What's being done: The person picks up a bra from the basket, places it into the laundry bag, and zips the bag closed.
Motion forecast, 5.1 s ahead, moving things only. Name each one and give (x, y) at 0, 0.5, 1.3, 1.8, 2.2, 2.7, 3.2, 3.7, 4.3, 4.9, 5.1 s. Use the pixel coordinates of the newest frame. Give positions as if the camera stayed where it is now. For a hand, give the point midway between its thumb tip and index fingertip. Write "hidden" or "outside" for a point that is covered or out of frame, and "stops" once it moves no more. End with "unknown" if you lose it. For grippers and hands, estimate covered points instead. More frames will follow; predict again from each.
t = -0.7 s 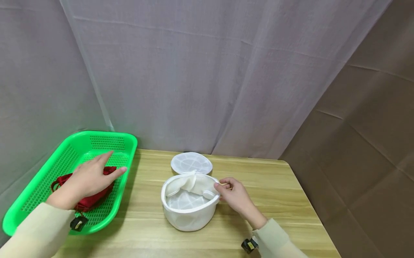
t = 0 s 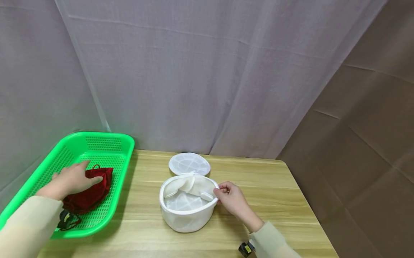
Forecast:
red bra: (89, 193) (93, 190) (95, 194) (97, 184) (99, 175) (100, 156) (112, 157) (126, 161) (136, 165) (145, 167) (149, 170)
left hand: (105, 168) (99, 180) (100, 188) unknown

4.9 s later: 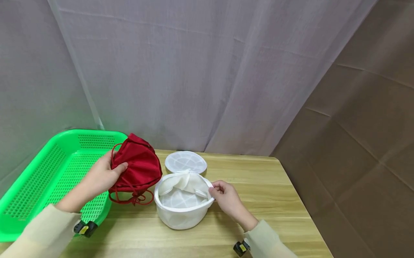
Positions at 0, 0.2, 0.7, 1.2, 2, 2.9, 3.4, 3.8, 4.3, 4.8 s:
red bra: (137, 165) (141, 166) (150, 172) (155, 174) (165, 179) (172, 192) (178, 198) (176, 197) (177, 197) (175, 194)
left hand: (135, 159) (139, 161) (147, 166) (152, 166) (162, 172) (177, 185) (183, 190) (175, 183) (173, 187) (173, 182)

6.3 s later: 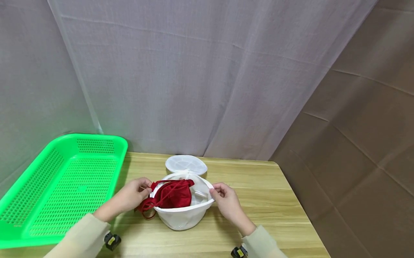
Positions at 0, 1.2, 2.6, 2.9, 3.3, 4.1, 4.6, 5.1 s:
left hand: (160, 189) (172, 174) (178, 180) (168, 177) (161, 182) (163, 190) (160, 191) (158, 188)

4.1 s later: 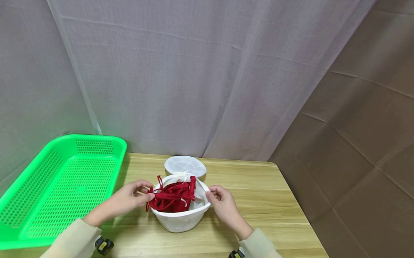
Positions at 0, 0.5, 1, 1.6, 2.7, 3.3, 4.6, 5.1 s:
red bra: (173, 197) (172, 197) (172, 197) (175, 196) (182, 197) (176, 197) stops
left hand: (161, 190) (159, 192) (157, 188) (165, 183) (186, 195) (172, 182) (171, 189) (165, 181)

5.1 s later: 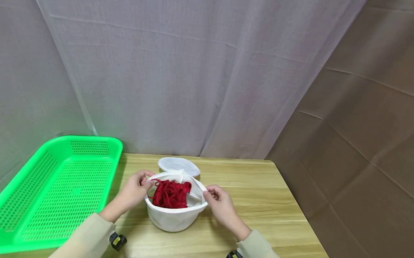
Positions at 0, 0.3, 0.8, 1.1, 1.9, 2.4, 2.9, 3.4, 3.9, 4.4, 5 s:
left hand: (162, 181) (158, 178) (161, 174) (169, 179) (176, 194) (173, 185) (165, 175) (163, 176) (163, 179) (164, 182) (163, 172)

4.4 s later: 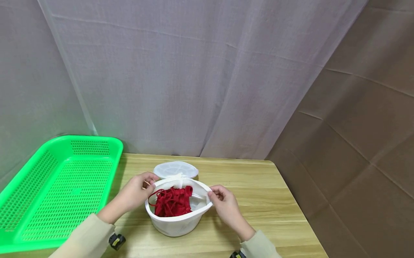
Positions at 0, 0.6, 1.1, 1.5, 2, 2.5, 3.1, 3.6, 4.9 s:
left hand: (164, 182) (163, 172) (166, 166) (168, 170) (170, 167) (168, 165) (167, 166) (168, 167) (165, 182)

